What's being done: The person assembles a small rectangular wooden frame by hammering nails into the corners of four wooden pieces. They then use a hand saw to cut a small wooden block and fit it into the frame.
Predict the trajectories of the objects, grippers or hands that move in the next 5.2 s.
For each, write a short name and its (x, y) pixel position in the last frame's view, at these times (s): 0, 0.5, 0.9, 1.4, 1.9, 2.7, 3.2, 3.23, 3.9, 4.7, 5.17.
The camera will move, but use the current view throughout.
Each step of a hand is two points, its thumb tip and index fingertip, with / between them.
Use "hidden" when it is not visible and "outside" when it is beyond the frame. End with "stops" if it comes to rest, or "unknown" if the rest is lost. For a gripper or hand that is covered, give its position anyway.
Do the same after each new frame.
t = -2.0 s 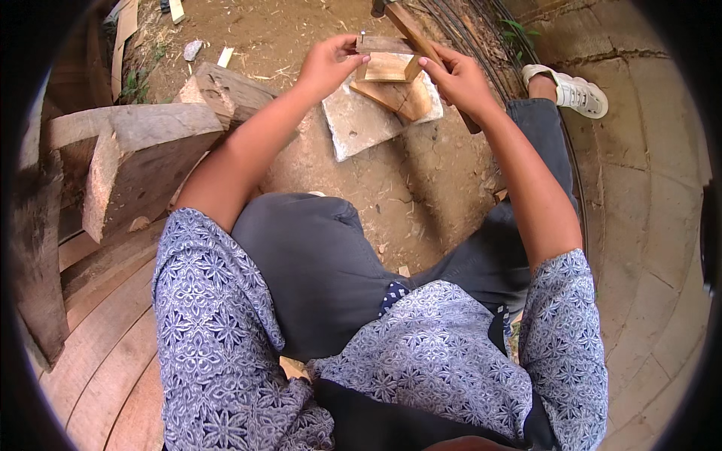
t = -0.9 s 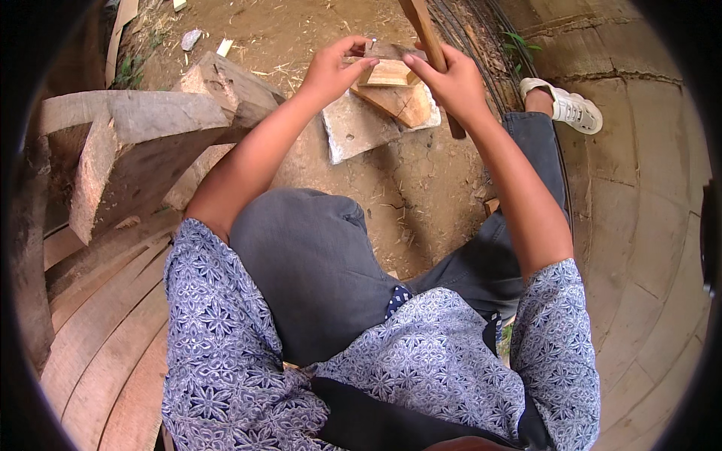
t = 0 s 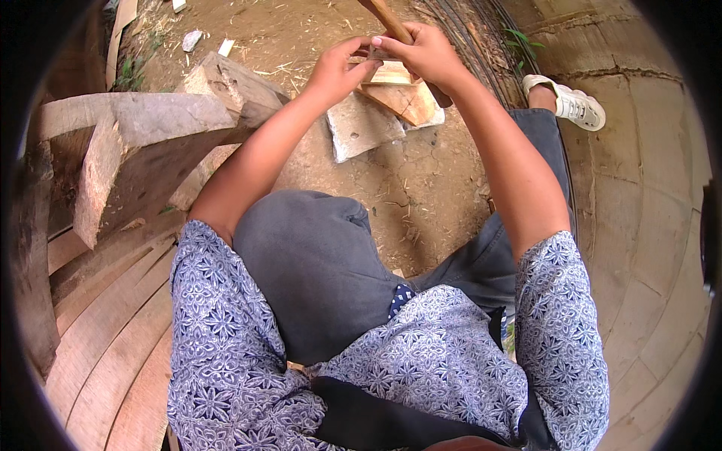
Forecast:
claw hammer with wooden handle: (400, 33) (456, 57) (444, 73) (486, 57) (466, 90) (480, 72) (448, 79) (445, 82) (432, 48) stops
small rectangular wooden frame: (391, 65) (401, 62) (400, 63) (402, 62) (406, 61) (402, 60) (400, 61) (398, 64) stops
right hand: (374, 44)/(385, 46) (454, 83)/(452, 61) (451, 93)/(448, 62) (476, 83)/(474, 51) (461, 99)/(451, 84) (478, 82)/(470, 57) (452, 96)/(451, 64) (451, 95)/(450, 66) (411, 54)/(419, 54) (408, 48)/(417, 48) (410, 50)/(421, 48)

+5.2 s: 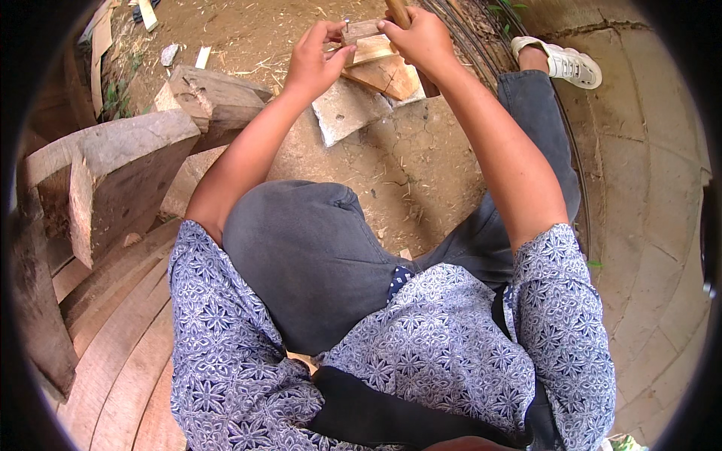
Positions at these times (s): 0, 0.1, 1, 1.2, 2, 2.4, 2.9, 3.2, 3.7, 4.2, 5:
claw hammer with wooden handle: (402, 17) (401, 16) (466, 18) (415, 46) (426, 40) (396, 17) stops
left hand: (353, 47)/(342, 26) (352, 47)/(342, 25) (356, 44)/(343, 27) (359, 45)/(346, 28) (361, 46)/(349, 29) (363, 52)/(361, 33) (338, 28)/(359, 27) (335, 26)/(357, 27) (335, 27)/(359, 30) (335, 24)/(361, 29) (331, 22)/(357, 30)
right hand: (381, 25)/(393, 22) (377, 23)/(390, 23) (458, 38)/(439, 40) (429, 57)/(426, 62) (421, 63)/(422, 53) (362, 39)/(385, 20) (358, 37)/(383, 20) (363, 35)/(381, 19) (363, 36)/(380, 21) stops

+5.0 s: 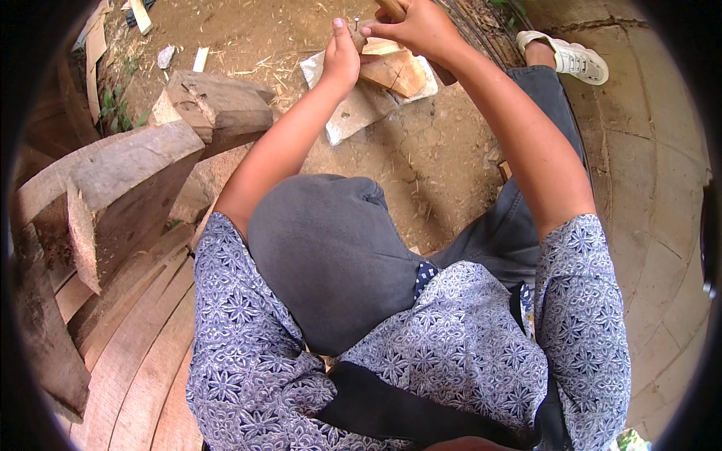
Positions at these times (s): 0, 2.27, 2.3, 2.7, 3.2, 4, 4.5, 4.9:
claw hammer with wooden handle: (397, 12) (440, 39) (435, 56) (517, 19) outside (470, 12) (462, 34) (455, 57)
small rectangular wooden frame: (377, 42) (385, 36) (383, 42) (386, 38) (388, 36) (391, 36) (389, 38) (390, 60)
left hand: (334, 20)/(360, 27) (340, 19)/(356, 27) (341, 20)/(358, 27) (332, 18)/(361, 25) (339, 21)/(366, 31) (341, 20)/(364, 28) (344, 21)/(368, 33) (345, 5)/(373, 42)
right hand: (367, 32)/(386, 23) (445, 70)/(442, 64) (438, 80)/(437, 75) (499, 27)/(475, 21) outside (459, 31)/(449, 30) (463, 61)/(465, 65) (425, 81)/(437, 65)

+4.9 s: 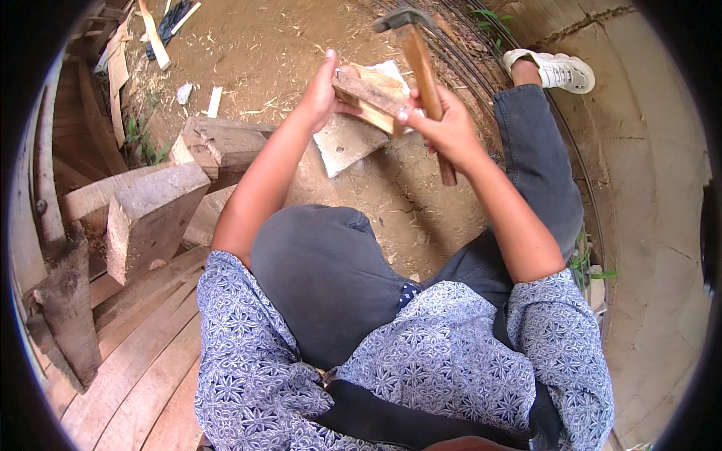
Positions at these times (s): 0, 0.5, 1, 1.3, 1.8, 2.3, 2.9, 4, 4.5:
claw hammer with wooden handle: (428, 88) (394, 83) (446, 99) (448, 70) (472, 104) (465, 134) (434, 141) (420, 144) (424, 135)
small rectangular wooden frame: (371, 98) (360, 85) (347, 81) (352, 79) (353, 86) (350, 111) (353, 93) stops
left hand: (329, 50)/(358, 82) (378, 90)/(366, 81) (336, 78)/(317, 74) (345, 77)/(328, 72) (351, 76)/(341, 60) (346, 82)/(371, 71) (342, 124)/(370, 70) (343, 121)/(366, 73) (338, 123)/(373, 70)
right hand: (400, 116)/(414, 98) (370, 106)/(382, 87) (443, 109)/(437, 94) (437, 83)/(439, 51) (468, 115)/(457, 107) (466, 148)/(454, 141) (431, 149)/(429, 142) (422, 156)/(423, 136) (420, 144)/(420, 129)

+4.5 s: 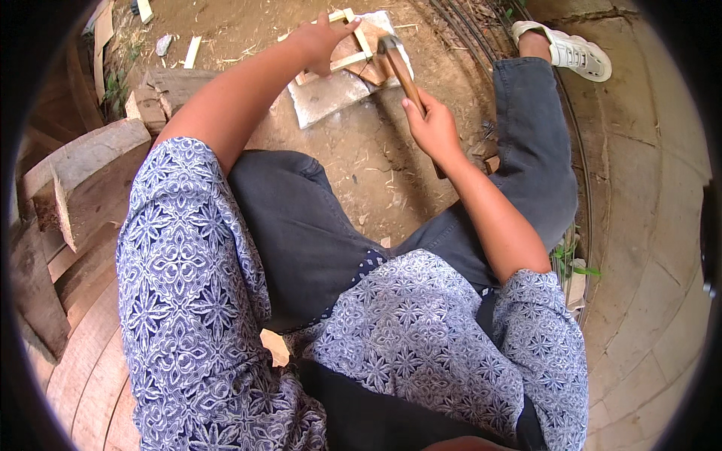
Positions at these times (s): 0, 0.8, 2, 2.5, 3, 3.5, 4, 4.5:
claw hammer with wooden handle: (411, 92) (459, 70) (429, 37) (455, 7) (464, 11) (450, 10) (439, 24) (436, 30)
small rectangular wooden frame: (335, 46) (334, 12) (352, 22) (349, 20) (357, 18) (350, 18) (358, 21) (361, 23)
left hand: (320, 73)/(364, 21) (347, 38)/outside (352, 17)/(331, 9) (348, 16)/(329, 10) (355, 14)/(336, 8) (347, 16)/(329, 9) (353, 13)/(334, 5) (355, 19)/(337, 8)
right hand: (405, 101)/(408, 86) (454, 74)/(446, 61) (431, 51)/(435, 25) (448, 36)/(451, 4) (451, 30)/outside (442, 25)/(441, 2) (440, 40)/(438, 18) (434, 43)/(433, 20)

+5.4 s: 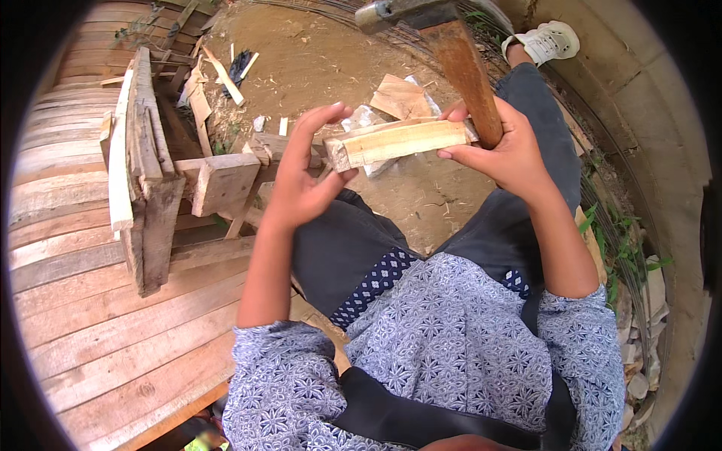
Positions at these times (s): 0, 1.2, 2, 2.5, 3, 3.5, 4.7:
claw hammer with wooden handle: (472, 85) (488, 124) (472, 137) (481, 144) (483, 144) (489, 127) (495, 138)
small rectangular wooden frame: (397, 142) (399, 179) (386, 184) (388, 187) (393, 196) (419, 201) (412, 212)
left hand: (356, 161)/(345, 113) (283, 164)/(329, 134) (280, 198)/(321, 166) (297, 183)/(334, 164) (296, 189)/(341, 178) (294, 191)/(361, 169) (305, 194)/(358, 167)
right hand: (446, 153)/(454, 116) (456, 158)/(456, 130) (438, 159)/(440, 139) (460, 151)/(446, 141) (470, 143)/(449, 144) (472, 131)/(464, 138) (469, 140)/(464, 141)

